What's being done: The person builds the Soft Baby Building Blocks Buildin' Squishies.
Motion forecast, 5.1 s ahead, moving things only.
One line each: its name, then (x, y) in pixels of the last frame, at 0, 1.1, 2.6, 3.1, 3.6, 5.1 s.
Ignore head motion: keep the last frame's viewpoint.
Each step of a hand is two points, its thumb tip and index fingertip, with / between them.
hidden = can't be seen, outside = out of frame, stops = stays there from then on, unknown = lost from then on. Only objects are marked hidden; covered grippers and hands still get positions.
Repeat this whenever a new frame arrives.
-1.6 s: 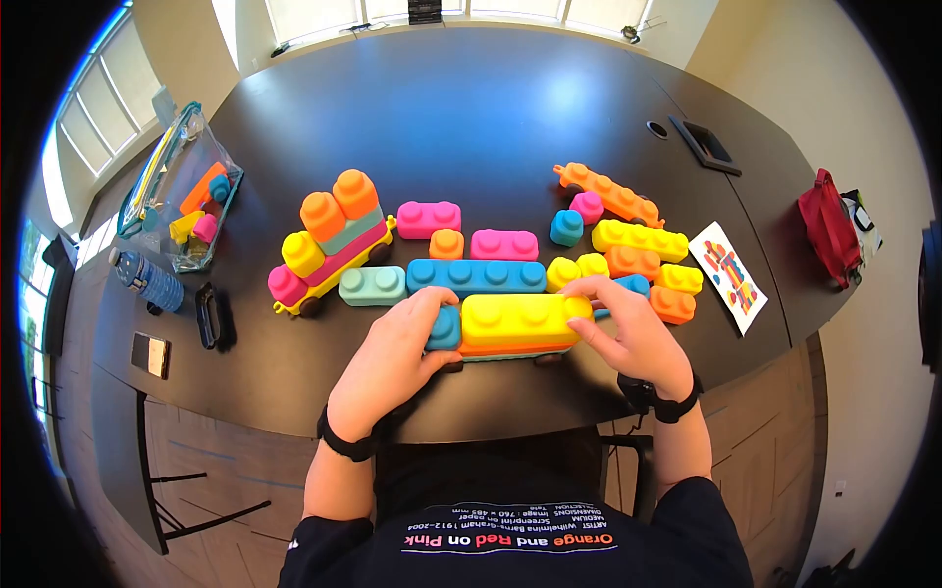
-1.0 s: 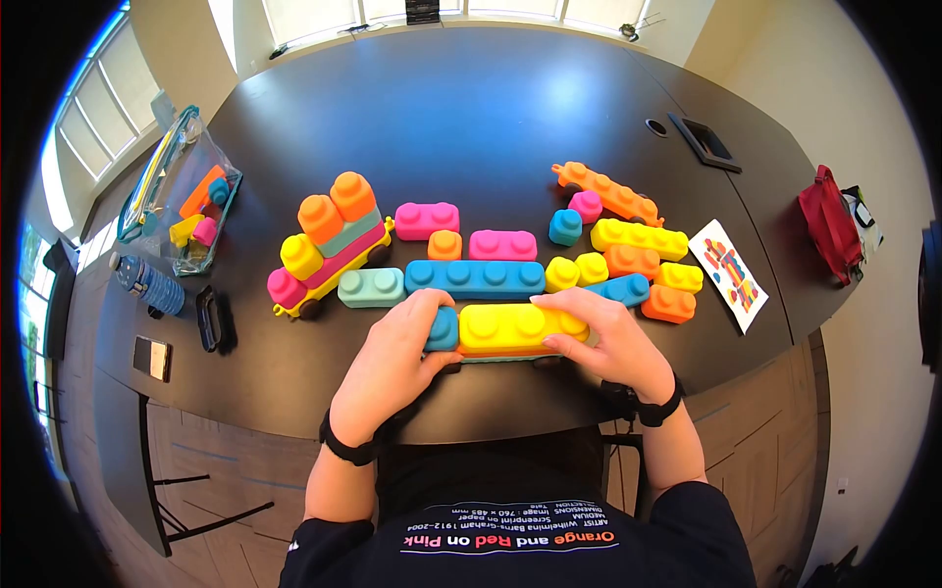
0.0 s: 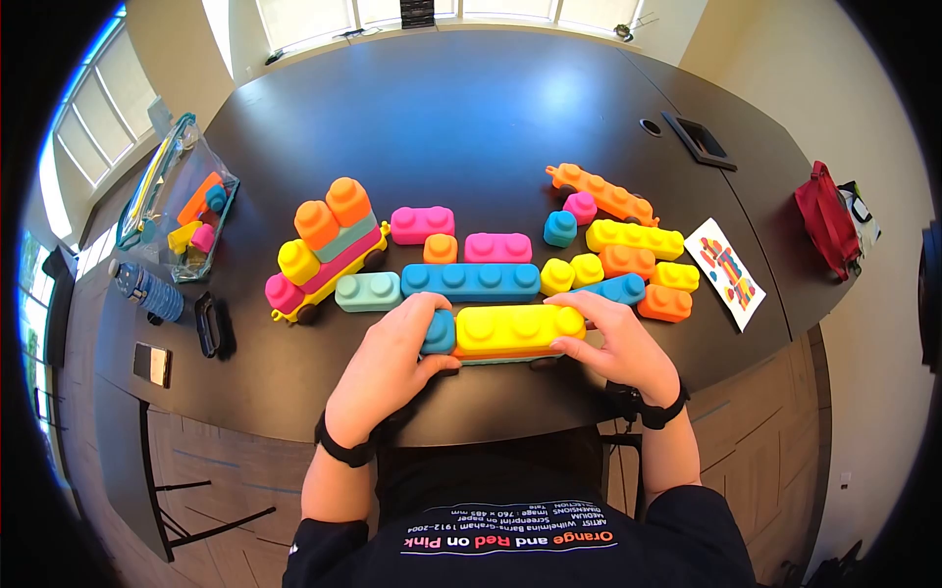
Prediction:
yellow three-stud block: (518, 328) (510, 348) stops
pink two-stud block: (422, 223) (427, 240) (446, 323) (442, 323) (450, 322) (450, 349)
pink two-stud block: (497, 248) (497, 248) (497, 248) (552, 298) (546, 315) hidden
left hand: (456, 357)/(449, 304) (410, 261)/(403, 209) (452, 342)/(438, 293) (449, 341)/(434, 294) (450, 342)/(436, 293) (397, 265)/(406, 246)
right hand: (552, 340)/(553, 298) (552, 340)/(551, 297) (512, 248)/(521, 233) (576, 295)/(578, 267) (547, 326)/(541, 283) unknown

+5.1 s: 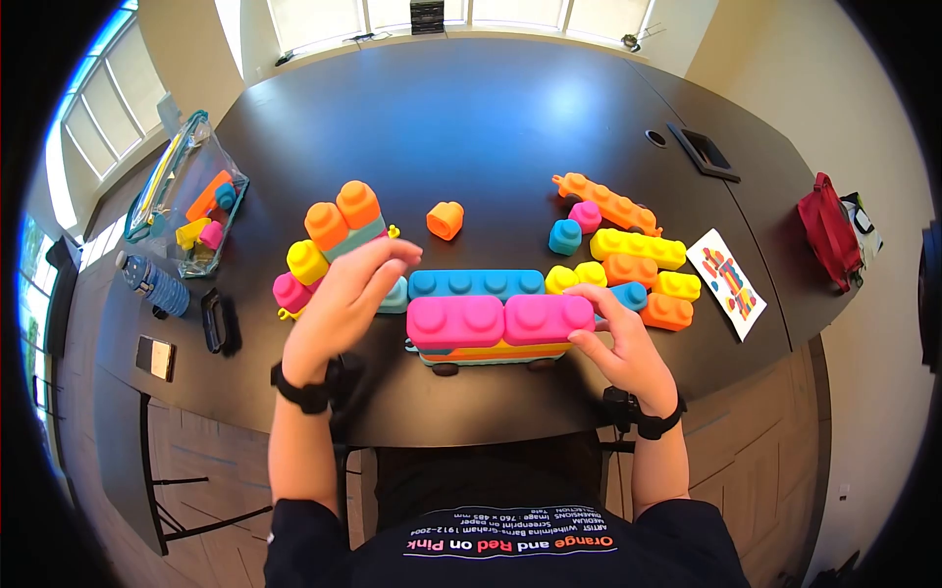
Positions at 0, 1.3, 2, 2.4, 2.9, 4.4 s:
yellow three-stud block: (515, 348) (515, 348) (515, 348) (515, 348) (515, 348) (496, 213)
mint wagon with orange and teal blocks: (495, 359) (495, 359) (495, 359) (495, 359) (495, 359) (475, 233)
pink two-stud block: (456, 320) (456, 320) (456, 320) (456, 320) (456, 320) (445, 187)
pink two-stud block: hidden (541, 338) (541, 338) (541, 338) (541, 338) (531, 201)
teal four-stud block: (475, 284) (506, 306) (507, 307) (503, 307) (501, 306) (501, 160)
small orange one-stud block: (445, 220) (445, 220) (445, 220) (453, 220) (445, 197) (431, 118)
left hand: (406, 267)/(416, 249) (447, 326)/(447, 271) (438, 318)/(440, 271) (465, 217)/(461, 193) (445, 226)/(461, 170) (428, 191)/(418, 132)

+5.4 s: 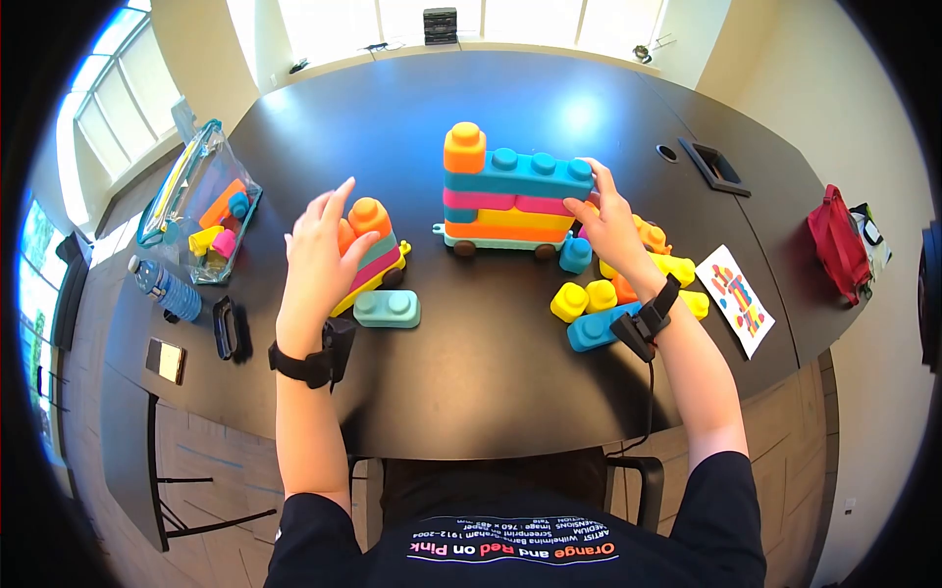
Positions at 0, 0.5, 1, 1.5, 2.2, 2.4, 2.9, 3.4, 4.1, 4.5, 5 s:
yellow wagon with stepped blocks: (367, 262) (393, 248) (401, 248) stops
orange wagon base: (648, 235) (648, 235) (648, 235) (648, 235) (648, 235) (648, 235) (648, 235) (648, 235) (648, 235) (620, 218) (660, 170)
left hand: (363, 226)/(353, 177) (394, 219)/(394, 176) (400, 220)/(398, 176) (397, 239)/(384, 202) (413, 268)/(410, 241) (418, 270)/(416, 244) (421, 274)/(416, 247) (419, 279)/(421, 252) (450, 272)/(451, 245) (427, 286)/(423, 259) (410, 289)/(408, 262)
right hand: (565, 197)/(576, 157) (566, 197)/(575, 157) (564, 197)/(572, 150) (729, 208)/(718, 200) (839, 284)/(838, 300) (856, 264)/(855, 274) (810, 285)/(806, 305) (816, 396)/(813, 417) (815, 164)/(829, 176) (618, 225)/(619, 196) (662, 190)/(668, 156)

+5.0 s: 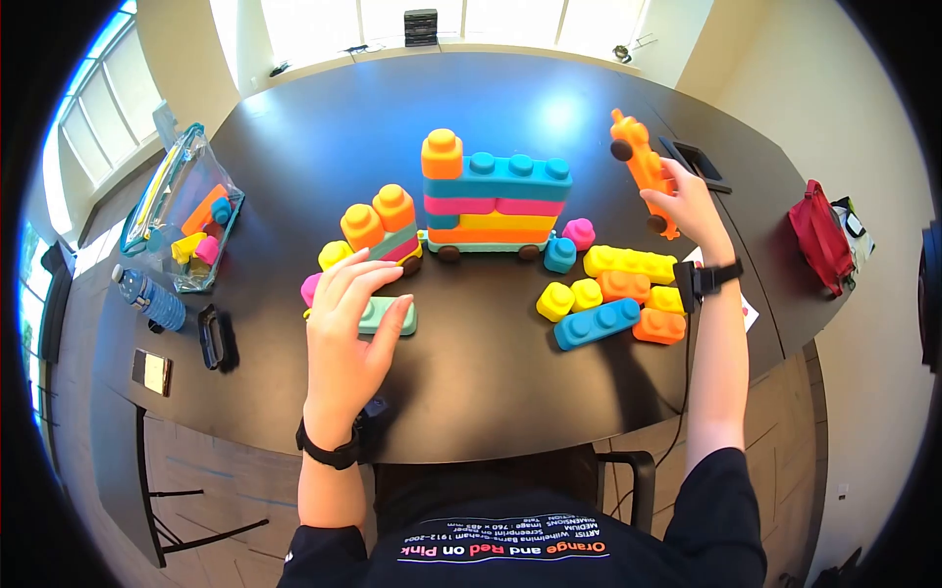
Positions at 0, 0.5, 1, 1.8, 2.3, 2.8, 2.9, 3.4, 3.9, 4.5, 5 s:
orange wagon base: (645, 171) (496, 341) (486, 363) (503, 361) (504, 361) (505, 375) (505, 376) (505, 377) (503, 377) (504, 376) (511, 372)
teal three-stud block: (596, 323) (596, 323) (596, 323) (598, 324) (609, 316) (526, 353) (518, 355) (506, 357) stops
left hand: (399, 294)/(396, 266) (437, 338)/(422, 284) (457, 388)/(463, 347) (461, 387)/(467, 339) (456, 388)/(455, 338) (472, 372)/(466, 318) (469, 370)/(462, 329) (455, 368)/(451, 334) (454, 369)/(450, 337) (457, 371)/(458, 337) (461, 369)/(467, 338)
right hand: (644, 189)/(650, 156) (530, 360)/(508, 312) (515, 381)/(498, 341) (615, 309)/(619, 290) (644, 306)/(649, 290) (565, 351)/(573, 329) (554, 355)/(563, 333) (542, 356)/(552, 334) (539, 360)/(546, 337) (539, 362)/(546, 338) (592, 286)/(597, 268)

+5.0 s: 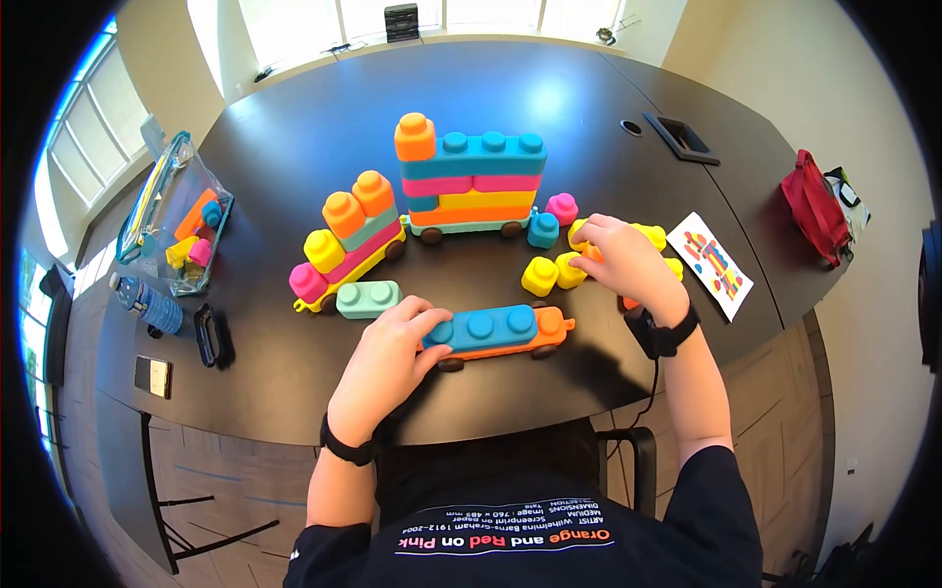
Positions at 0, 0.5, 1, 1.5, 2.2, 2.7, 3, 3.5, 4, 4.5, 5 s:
small yellow one-stud block: (571, 269) (576, 274) (553, 321) stops
orange two-stud block: (595, 254) (595, 254) (595, 254) (595, 254) (608, 260) (582, 242) (467, 310) (458, 319) (456, 319) (459, 321) (465, 319)
orange two-stud block: (630, 301) (630, 301) (630, 301) (630, 301) (630, 301) (630, 301) (630, 301) (630, 301) (630, 301) (644, 295) (624, 274)
left hand: (445, 346)/(448, 314) (445, 345)/(449, 313) (446, 345)/(452, 312) (444, 344)/(451, 311) (444, 345)/(450, 310) (441, 348)/(434, 308) (446, 350)/(432, 312) (444, 353)/(427, 307) (455, 342)/(439, 296) stops
right hand: (575, 258)/(579, 239) (581, 273)/(593, 256) (553, 326)/(565, 304) (550, 328)/(567, 306) (630, 253)/(639, 241) (605, 245)/(619, 231) (496, 309)/(510, 287) (483, 325)/(493, 298) (489, 326)/(497, 301) (640, 291)/(647, 273) (621, 283)/(629, 259)

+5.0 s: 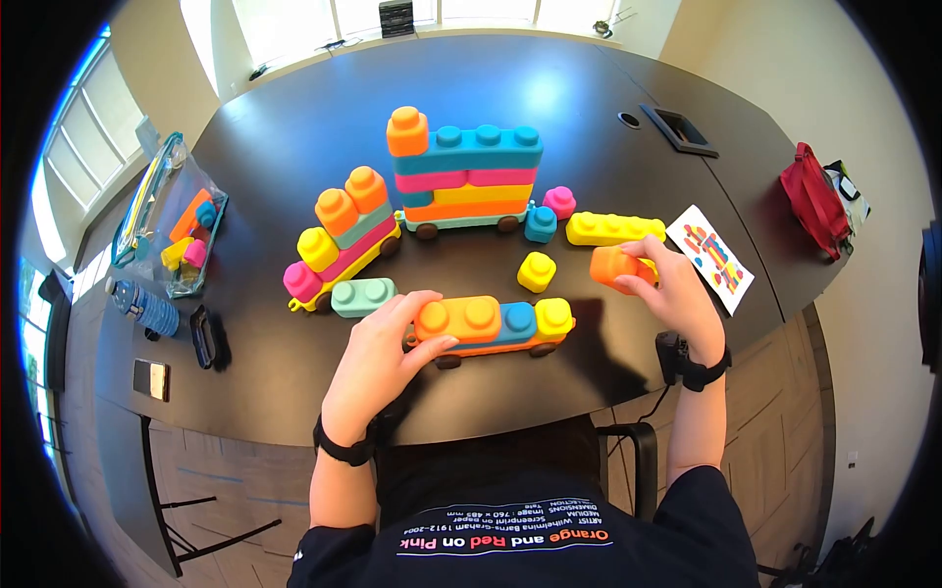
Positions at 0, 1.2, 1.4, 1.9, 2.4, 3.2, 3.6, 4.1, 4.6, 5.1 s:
orange two-stud block: (623, 269) (539, 300) (538, 298) (541, 294) (546, 298) (528, 295) stops
yellow two-stud block: (655, 263) (655, 263) (655, 263) (655, 263) (655, 263) (654, 266) (587, 237) (453, 299) (464, 300) (455, 301)
right hand: (620, 278)/(627, 253) (540, 319)/(531, 281) (556, 323)/(550, 279) (554, 321)/(550, 277) (554, 320)/(551, 276) (671, 263)/(677, 250) (618, 238)/(624, 223) (480, 301)/(487, 270) (478, 312)/(477, 279) (550, 235)/(550, 211)

